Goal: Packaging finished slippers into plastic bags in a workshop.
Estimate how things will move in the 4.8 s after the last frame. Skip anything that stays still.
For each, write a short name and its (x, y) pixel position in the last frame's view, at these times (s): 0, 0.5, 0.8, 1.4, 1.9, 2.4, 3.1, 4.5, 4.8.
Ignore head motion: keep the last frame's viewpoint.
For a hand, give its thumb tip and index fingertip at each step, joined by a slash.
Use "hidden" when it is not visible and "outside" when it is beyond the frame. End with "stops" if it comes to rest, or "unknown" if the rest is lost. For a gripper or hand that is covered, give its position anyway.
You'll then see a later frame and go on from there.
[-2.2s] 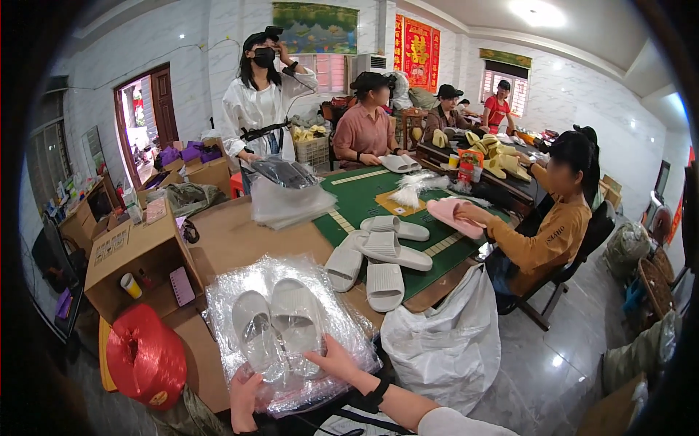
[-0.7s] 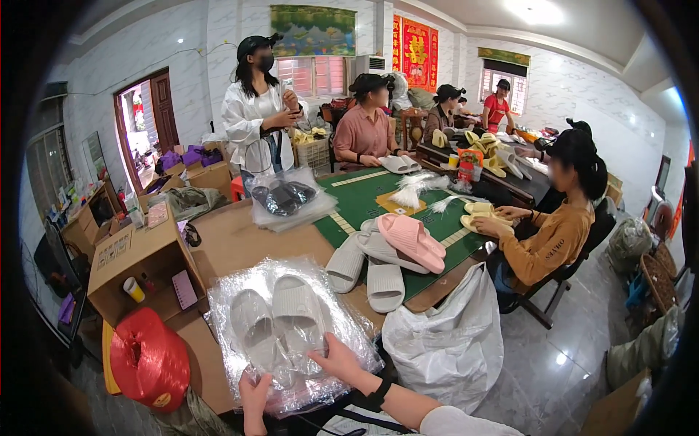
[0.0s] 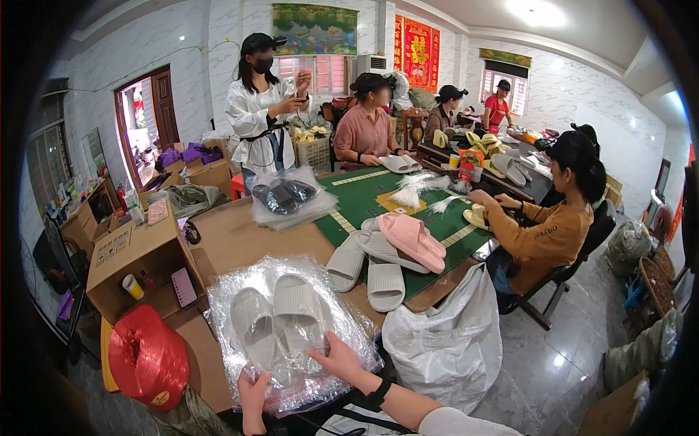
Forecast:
left hand: (267, 375)/(259, 365) (266, 375)/(259, 365) (266, 375)/(258, 365) (267, 373)/(259, 361) (268, 375)/(255, 361) (261, 371)/(248, 355) (262, 372)/(259, 367) (258, 369)/(257, 370) (257, 369)/(256, 372)

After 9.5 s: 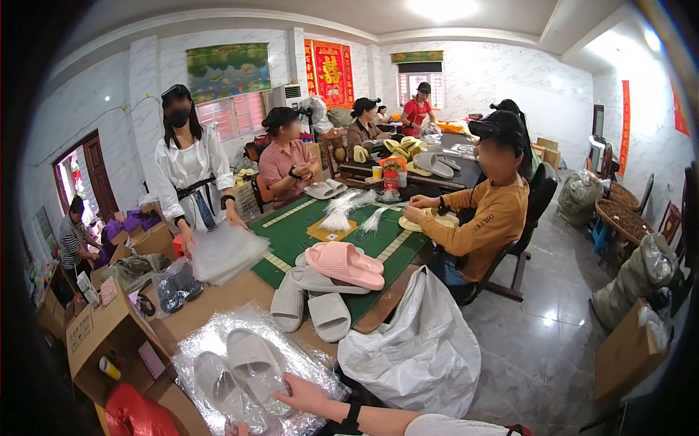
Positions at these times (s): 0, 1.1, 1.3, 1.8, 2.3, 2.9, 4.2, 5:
right hand: (273, 395)/(285, 383) (274, 396)/(289, 384) (274, 396)/(288, 383) (273, 396)/(284, 375) (265, 435)/(245, 411) (282, 402)/(277, 377) outside/(247, 418) (272, 416)/(258, 394)

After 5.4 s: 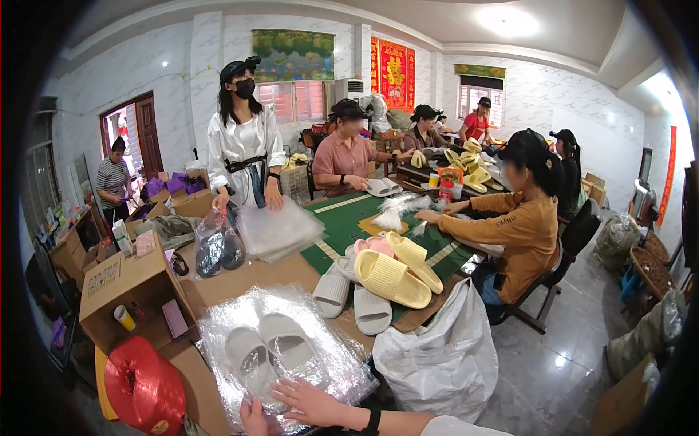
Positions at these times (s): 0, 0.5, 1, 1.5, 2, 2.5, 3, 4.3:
left hand: (255, 397)/(259, 398) (254, 397)/(259, 401) (263, 401)/(260, 399) (266, 399)/(265, 401) stops
right hand: (286, 415)/(272, 390) (310, 386)/(307, 366) (283, 414)/(269, 388) (311, 391)/(306, 366) (293, 419)/(279, 394) (304, 400)/(296, 372) (311, 400)/(301, 376) (293, 413)/(282, 387)

